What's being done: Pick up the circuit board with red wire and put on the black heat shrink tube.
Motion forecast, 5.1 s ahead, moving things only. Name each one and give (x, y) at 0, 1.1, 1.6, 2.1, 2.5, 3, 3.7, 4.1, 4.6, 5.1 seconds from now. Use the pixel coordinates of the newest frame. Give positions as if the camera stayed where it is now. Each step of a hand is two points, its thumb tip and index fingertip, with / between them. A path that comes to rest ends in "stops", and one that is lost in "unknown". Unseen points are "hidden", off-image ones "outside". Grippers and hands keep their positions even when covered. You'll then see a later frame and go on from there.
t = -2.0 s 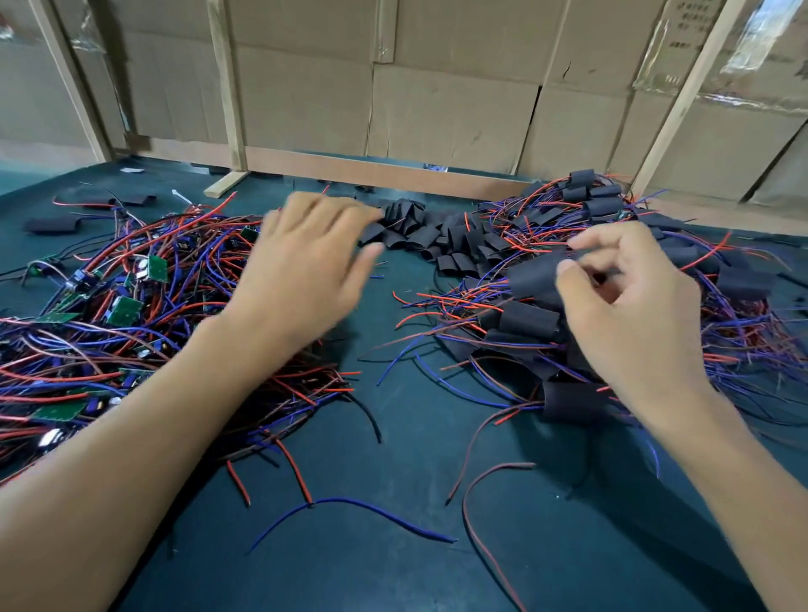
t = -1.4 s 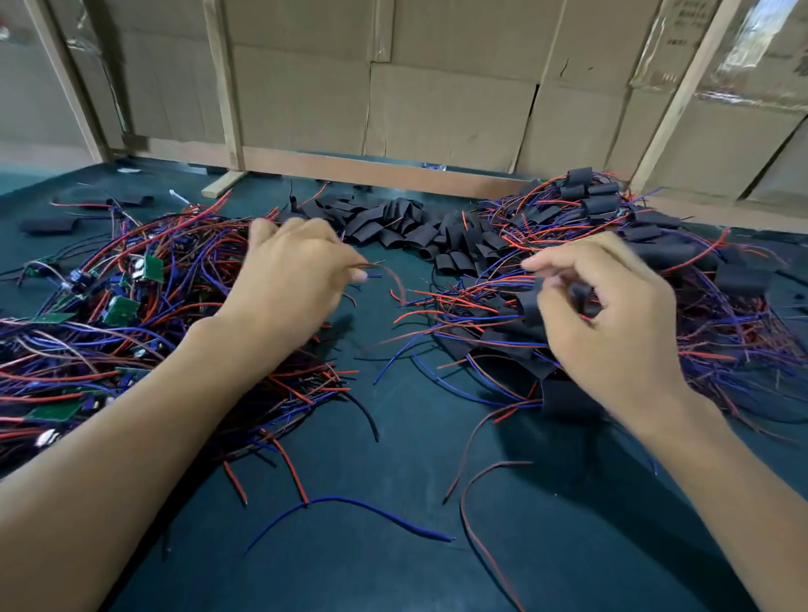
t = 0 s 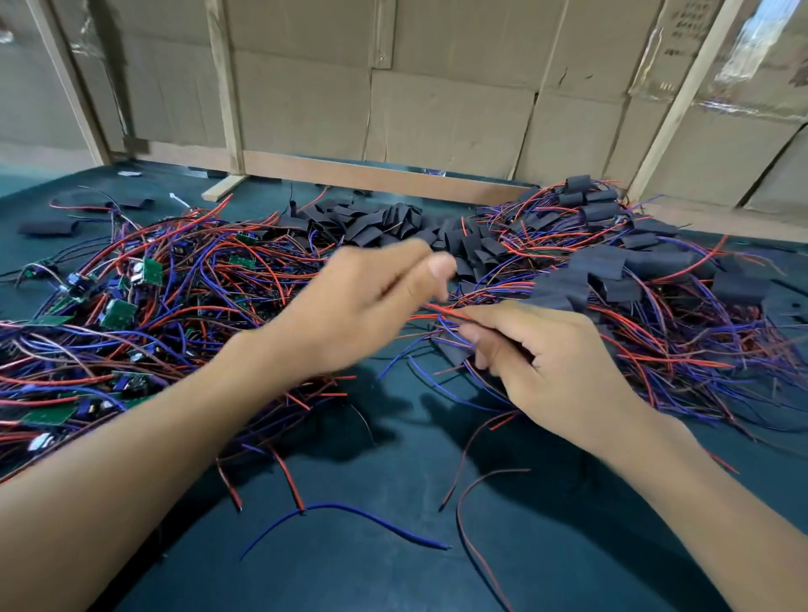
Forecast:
circuit board with red and blue wires: (452, 314) (464, 301) (504, 329) (504, 336) (489, 323) (458, 304) (470, 321) (521, 342) (480, 316) (450, 313)
black heat shrink tube: hidden (421, 251) (434, 326) (430, 323) (426, 317) (383, 290) (438, 328) (441, 336) (429, 339) (425, 323)
left hand: (445, 258)/(440, 302) (421, 255)/(429, 247) (446, 289)/(461, 293) (440, 289)/(462, 298) (433, 292)/(445, 273) (403, 252)/(411, 246) (439, 327)/(414, 321) (451, 335)/(419, 330) (457, 337)/(409, 335) (445, 320)/(400, 324)
right hand: (475, 326)/(459, 312) (485, 300)/(475, 304) (472, 320)/(465, 313) (471, 329)/(466, 329) (457, 340)/(472, 299) (482, 312)/(462, 290) (482, 328)/(467, 301) (465, 331)/(461, 286) (464, 328)/(463, 262) (467, 329)/(444, 296)

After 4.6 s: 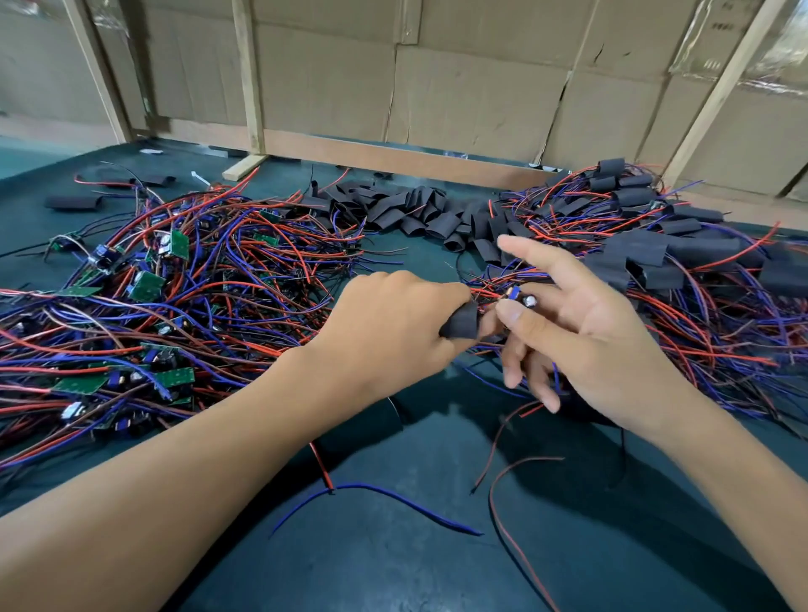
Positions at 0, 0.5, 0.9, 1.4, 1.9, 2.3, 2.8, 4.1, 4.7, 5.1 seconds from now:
circuit board with red and blue wires: (518, 298) (487, 293) (480, 305) (487, 297) (540, 276) (633, 277) hidden hidden hidden hidden
black heat shrink tube: (461, 321) (457, 304) (456, 307) (478, 297) (543, 276) (636, 277) hidden hidden hidden hidden
circuit board with red and blue wires: hidden hidden hidden hidden hidden hidden (393, 256) (515, 295) (495, 340) (486, 313)
left hand: (490, 319)/(440, 316) (478, 301)/(431, 304) (458, 310)/(422, 314) (483, 311)/(465, 293) (462, 270)/(447, 256) (328, 282)/(302, 249) (371, 263)/(359, 261) (406, 194)/(383, 209) (393, 231)/(365, 211) (446, 232)/(450, 205)
right hand: (501, 309)/(500, 240) (504, 310)/(480, 275) (494, 323)/(495, 306) (477, 320)/(493, 299) (553, 276)/(545, 249) (616, 272)/(601, 267) (563, 273)/(541, 272) (530, 306)/(509, 317) (517, 338)/(471, 307) (511, 316)/(496, 312)

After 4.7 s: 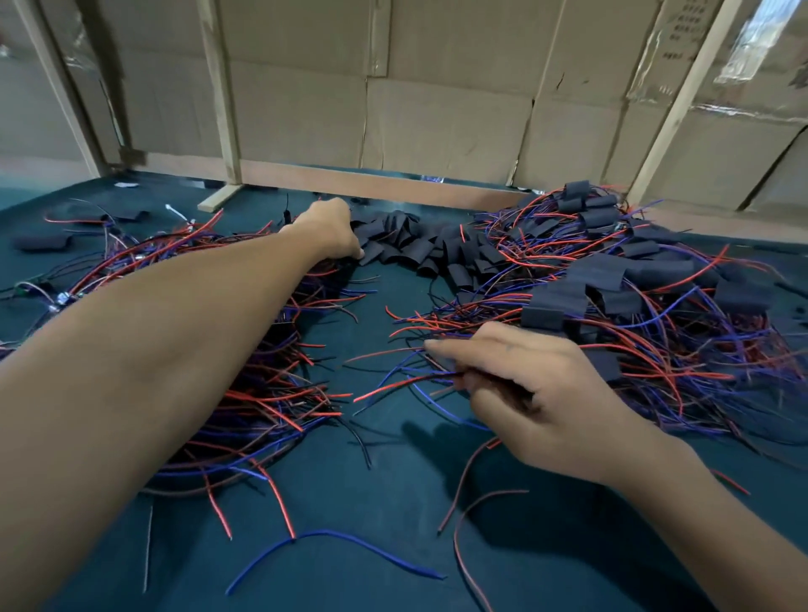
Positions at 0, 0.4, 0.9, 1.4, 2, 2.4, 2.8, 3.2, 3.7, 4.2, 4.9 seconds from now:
circuit board with red and blue wires: (457, 375) (448, 347) (535, 323) (526, 329) (491, 329) (501, 315) (464, 296) (460, 303) (462, 312) (463, 314) (481, 286)
black heat shrink tube: hidden (411, 245) (423, 302) (439, 322) (355, 269) (434, 302) (424, 297) (425, 296) (438, 304) (447, 314) (477, 288)
left hand: (367, 259)/(338, 241) (412, 264)/(415, 238) (417, 301)/(424, 282) (438, 323)/(444, 301) (366, 266)/(371, 250) (431, 309)/(435, 269) (422, 301)/(429, 260) (424, 305)/(430, 262) (431, 306)/(438, 267) (438, 310)/(451, 273) (430, 309)/(440, 246)
right hand: (479, 371)/(433, 342) (472, 350)/(458, 346) (490, 306)/(487, 312) (477, 314)/(481, 321) (491, 317)/(477, 312) (493, 288)/(500, 299) (487, 317)/(467, 295) (483, 318)/(485, 313) (474, 322)/(515, 333) (473, 322)/(504, 338) (508, 297)/(505, 288)

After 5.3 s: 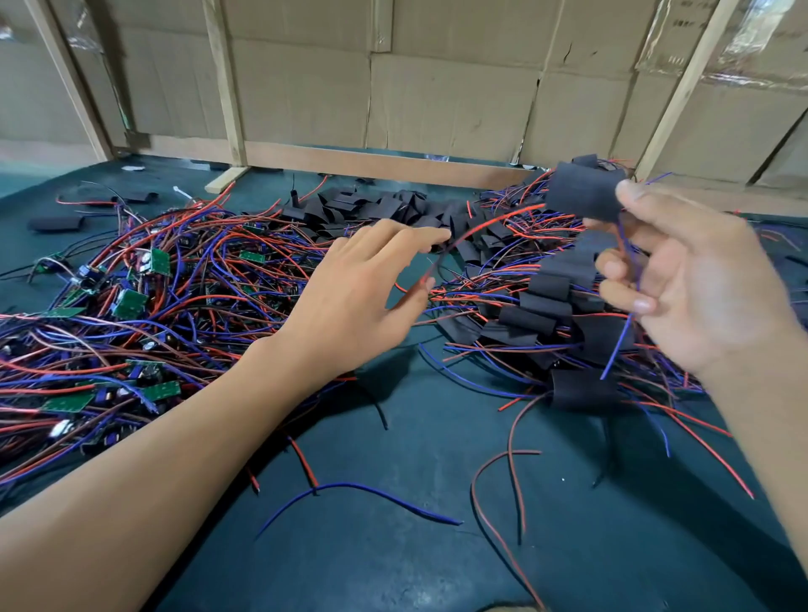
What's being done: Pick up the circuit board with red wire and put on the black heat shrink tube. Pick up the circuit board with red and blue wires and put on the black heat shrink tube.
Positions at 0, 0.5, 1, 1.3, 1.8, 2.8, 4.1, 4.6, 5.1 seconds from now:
circuit board with red and blue wires: (587, 193) (610, 256) hidden hidden hidden hidden hidden hidden hidden
black heat shrink tube: (585, 193) (608, 256) (608, 252) (608, 252) (608, 252) hidden hidden hidden hidden
circuit board with red and blue wires: hidden hidden hidden (369, 257) (483, 285) (458, 277) (587, 262) (578, 259) (601, 263)
left hand: (424, 280)/(437, 233) (399, 262)/(398, 210) (327, 286)/(324, 279) (367, 263)/(362, 259) (462, 284)/(470, 263) (451, 291)/(418, 304) (439, 237)/(450, 292) (350, 232)/(328, 234) (343, 234)/(325, 230)
right hand: (622, 194)/(635, 208) (638, 217)/(639, 221) (510, 294)/(503, 296) (496, 310)/(489, 312) (495, 301)/(487, 286) (534, 246)/(541, 213) (522, 258)/(504, 241) (506, 266)/(496, 270) (503, 267)/(528, 273)

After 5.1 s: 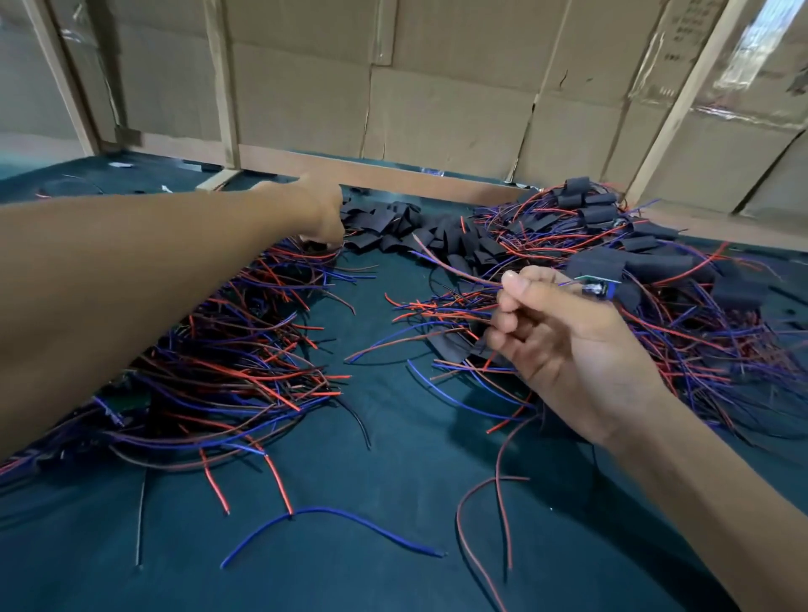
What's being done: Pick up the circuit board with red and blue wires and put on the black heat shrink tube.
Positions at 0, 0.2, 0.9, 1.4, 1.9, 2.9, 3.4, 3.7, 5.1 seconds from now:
circuit board with red and blue wires: (597, 286) (636, 276) (623, 304) (644, 309) (622, 319) (621, 337) (617, 311) (602, 289) (475, 298)
black heat shrink tube: hidden (404, 228) (413, 273) (428, 292) (424, 284) (418, 312) (412, 322) (417, 322) (440, 302)
left hand: (335, 243)/(317, 238) (397, 249)/(406, 216) (416, 295)/(413, 227) (433, 314)/(430, 243) (428, 304)/(422, 239) (427, 313)/(438, 284) (423, 323)/(430, 304) (407, 319)/(414, 310) (449, 314)/(452, 256)
right hand: (498, 286)/(523, 293) (540, 279)/(528, 264) (510, 294)/(496, 274) (514, 288)/(506, 280) (504, 308)/(495, 302) (488, 310)/(484, 301) (488, 303)/(487, 282) (507, 312)/(492, 271) (495, 291)/(495, 288)

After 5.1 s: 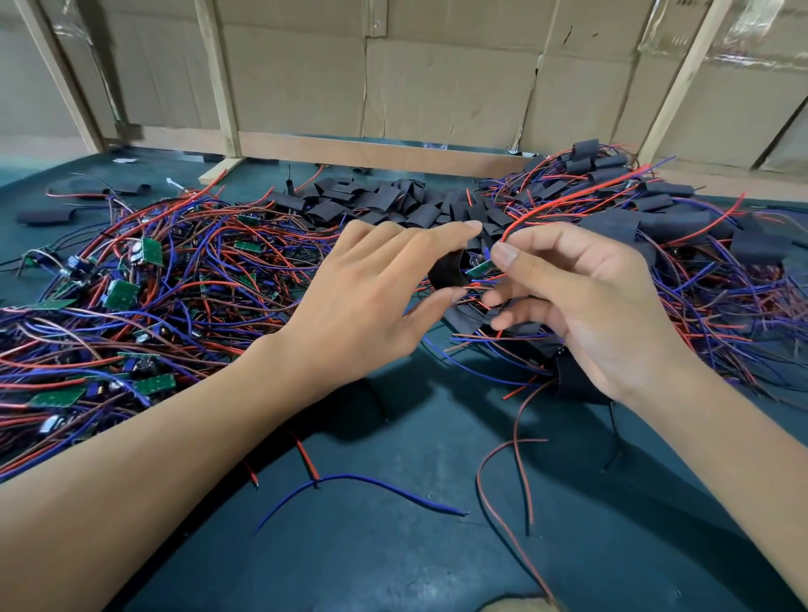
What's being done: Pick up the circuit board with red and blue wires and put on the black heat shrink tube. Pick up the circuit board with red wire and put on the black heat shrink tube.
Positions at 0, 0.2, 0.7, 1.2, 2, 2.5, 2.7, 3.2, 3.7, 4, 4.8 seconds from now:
circuit board with red and blue wires: (484, 265) (483, 253) (475, 260) (477, 254) (465, 266) (569, 219) (604, 239) hidden hidden hidden hidden
black heat shrink tube: (448, 270) (450, 272) (452, 275) (449, 267) (450, 268) (567, 218) (600, 233) stops
circuit board with red and blue wires: hidden hidden hidden hidden hidden hidden hidden (349, 255) (423, 254) (467, 284) (467, 277)
left hand: (458, 282)/(458, 223) (460, 284)/(460, 216) (458, 291)/(458, 216) (457, 284)/(458, 207) (457, 287)/(464, 214) (426, 244)/(431, 216) (377, 240)/(365, 220) (323, 280)/(336, 271) (411, 242)/(433, 215) (450, 276)/(484, 232) (444, 300)/(472, 235)
right hand: (504, 254)/(503, 252) (501, 251)/(504, 239) (492, 264)/(494, 247) (496, 261)/(497, 243) (482, 278)/(479, 261) (587, 204)/(592, 200) (630, 206)/(689, 186) (557, 231)/(562, 218) (485, 286)/(487, 258) (489, 281)/(473, 269) (498, 277)/(486, 269)

